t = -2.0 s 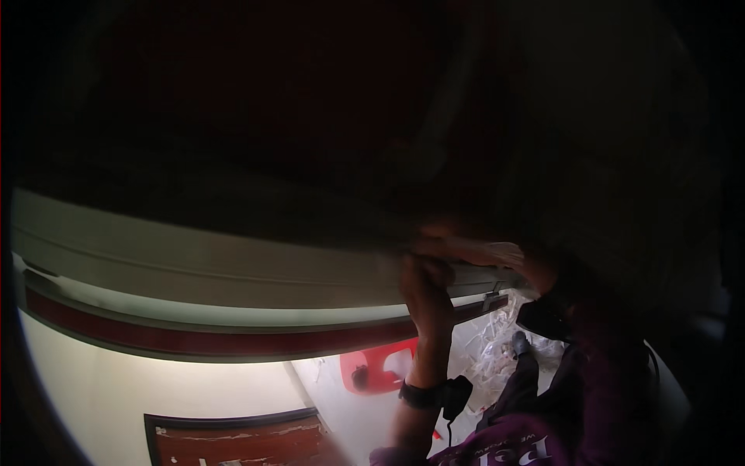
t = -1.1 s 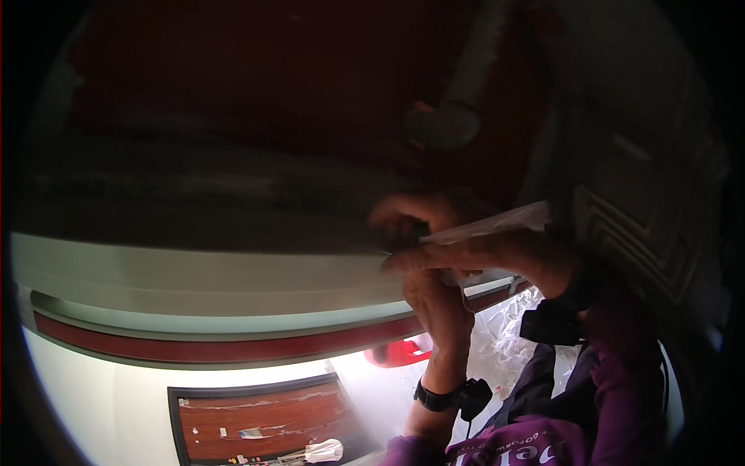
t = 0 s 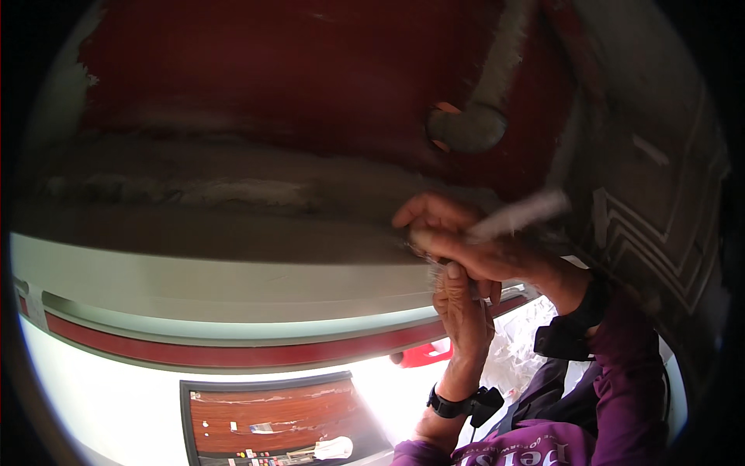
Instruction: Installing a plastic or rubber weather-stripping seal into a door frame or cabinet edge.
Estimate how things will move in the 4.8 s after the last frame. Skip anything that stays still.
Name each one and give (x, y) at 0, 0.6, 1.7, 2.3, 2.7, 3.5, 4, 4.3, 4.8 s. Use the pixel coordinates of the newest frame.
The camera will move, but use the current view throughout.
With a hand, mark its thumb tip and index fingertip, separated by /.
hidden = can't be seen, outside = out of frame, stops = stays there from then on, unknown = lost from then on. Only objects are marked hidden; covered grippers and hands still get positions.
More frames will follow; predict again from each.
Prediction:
translucent plastic film strip: (516, 216) (488, 219) (439, 254) (420, 205) (383, 240) (411, 179) (421, 174) (385, 202) (390, 193)
crumpled plastic film wad: (480, 298) (496, 299) (500, 302) hidden hidden hidden hidden hidden hidden
left hand: (468, 270)/(468, 253) (485, 279)/(486, 269) (486, 268)/(502, 273) (500, 266)/(499, 265) (469, 262)/(487, 263) (474, 264)/(496, 275) stops
right hand: (416, 241)/(414, 229) (407, 264)/(422, 250) (443, 239)/(438, 229) (415, 252)/(433, 245) (413, 250)/(414, 249) (420, 206)/(430, 215) (445, 236)/(438, 233) (400, 240)/(393, 211) (413, 215)/(411, 219)

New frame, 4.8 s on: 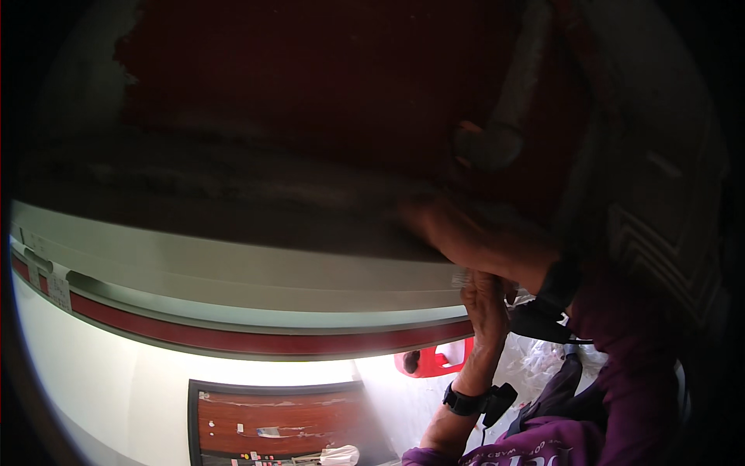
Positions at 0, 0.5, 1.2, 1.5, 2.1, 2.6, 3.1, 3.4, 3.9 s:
left hand: (473, 268)/(493, 273) (467, 267)/(492, 280) (492, 269)/(494, 269) (479, 269)/(490, 275) (479, 267)/(494, 276) (473, 257)/(495, 266) (492, 254)/(512, 265) (503, 264)/(522, 273) (576, 301)/(581, 309)
right hand: (409, 220)/(408, 225) (399, 216)/(393, 213) (376, 221)/(377, 215) (383, 209)/(383, 208) (445, 208)/(437, 201) (428, 220)/(436, 217) (476, 227)/(472, 215) (502, 235)/(500, 229) (580, 258)/(582, 254)

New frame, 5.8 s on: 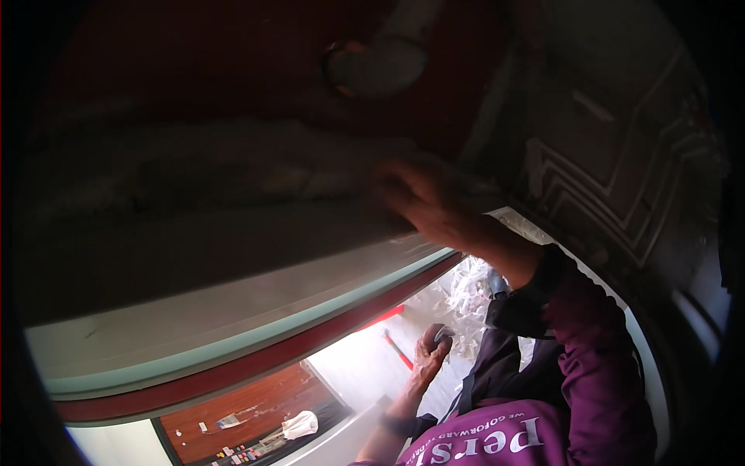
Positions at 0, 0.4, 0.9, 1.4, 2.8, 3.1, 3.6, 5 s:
left hand: (447, 338)/(447, 332) (451, 345)/(449, 343) (451, 345)/(450, 341) (448, 338)/(449, 335) (445, 334)/(445, 324) (436, 333)/(434, 323) (442, 344)/(442, 340) (450, 344)/(451, 343)
right hand: (368, 209)/(364, 181) (360, 220)/(366, 205) (381, 206)/(387, 196) (383, 188)/(384, 185) (412, 189)/(412, 183) (423, 180)/(424, 175) (406, 184)/(401, 171) (379, 221)/(366, 205)

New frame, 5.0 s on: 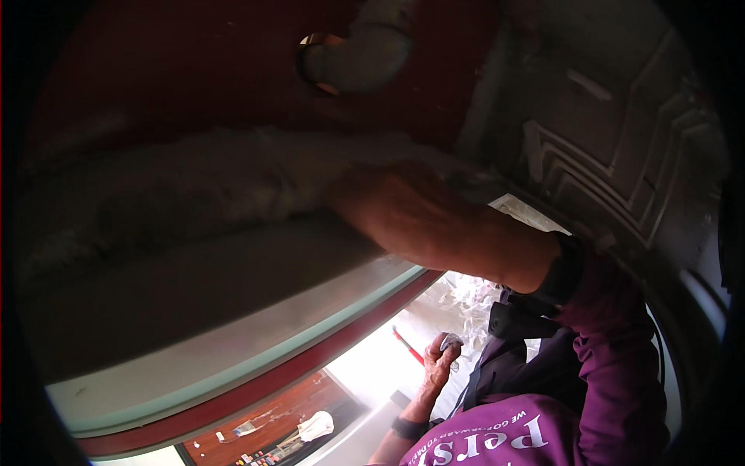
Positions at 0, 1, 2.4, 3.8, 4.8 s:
left hand: (457, 343)/(458, 341) (456, 341)/(457, 339) (455, 340)/(454, 326) (462, 346)/(462, 340) (465, 344)/(465, 342)
right hand: (360, 216)/(342, 199) (401, 180)/(403, 172) (564, 189)/(567, 190) (433, 195)/(433, 194) (456, 224)/(447, 192)

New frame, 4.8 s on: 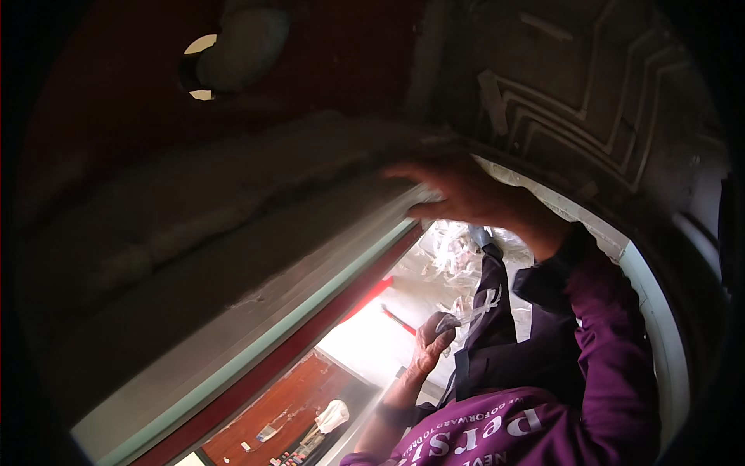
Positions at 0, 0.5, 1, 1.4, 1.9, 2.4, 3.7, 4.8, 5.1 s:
crumpled plastic film wad: (447, 323) (446, 325) (446, 324) (445, 327) (440, 323) (437, 321) (430, 311) stops
left hand: (454, 330)/(455, 325) (452, 330)/(454, 327) (452, 328)/(455, 327) (452, 328)/(455, 328) (445, 324)/(445, 321) (446, 324)/(444, 317) (437, 315)/(438, 307) stops
right hand: (421, 205)/(404, 167) (379, 214)/(375, 192) (382, 204)/(374, 178) (395, 191)/(387, 171) (403, 213)/(404, 196) (439, 187)/(442, 183) (436, 237)/(439, 236) (471, 219)/(481, 213) (456, 252)/(460, 247)

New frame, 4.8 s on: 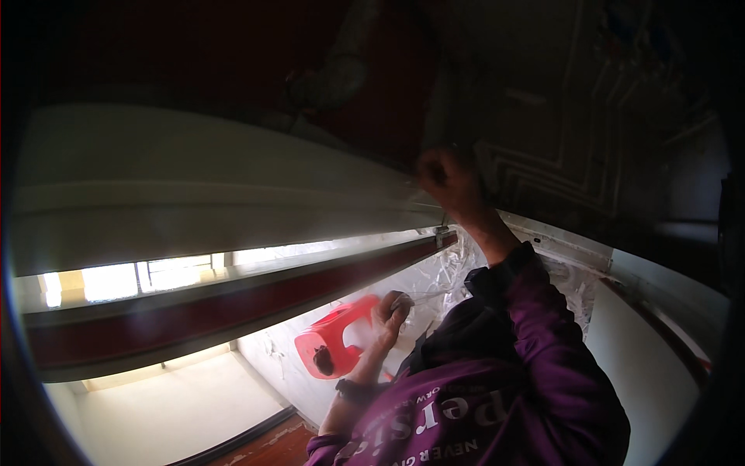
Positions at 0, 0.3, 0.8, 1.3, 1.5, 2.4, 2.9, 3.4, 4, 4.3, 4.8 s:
right hand: (415, 177)/(418, 165) (401, 197)/(399, 184) (420, 176)/(421, 162) (406, 182)/(401, 168) (429, 174)/(428, 160) (439, 184)/(439, 171) (442, 181)/(444, 168) (436, 188)/(437, 177) (439, 184)/(439, 173) (435, 185)/(437, 175) (447, 185)/(451, 170)

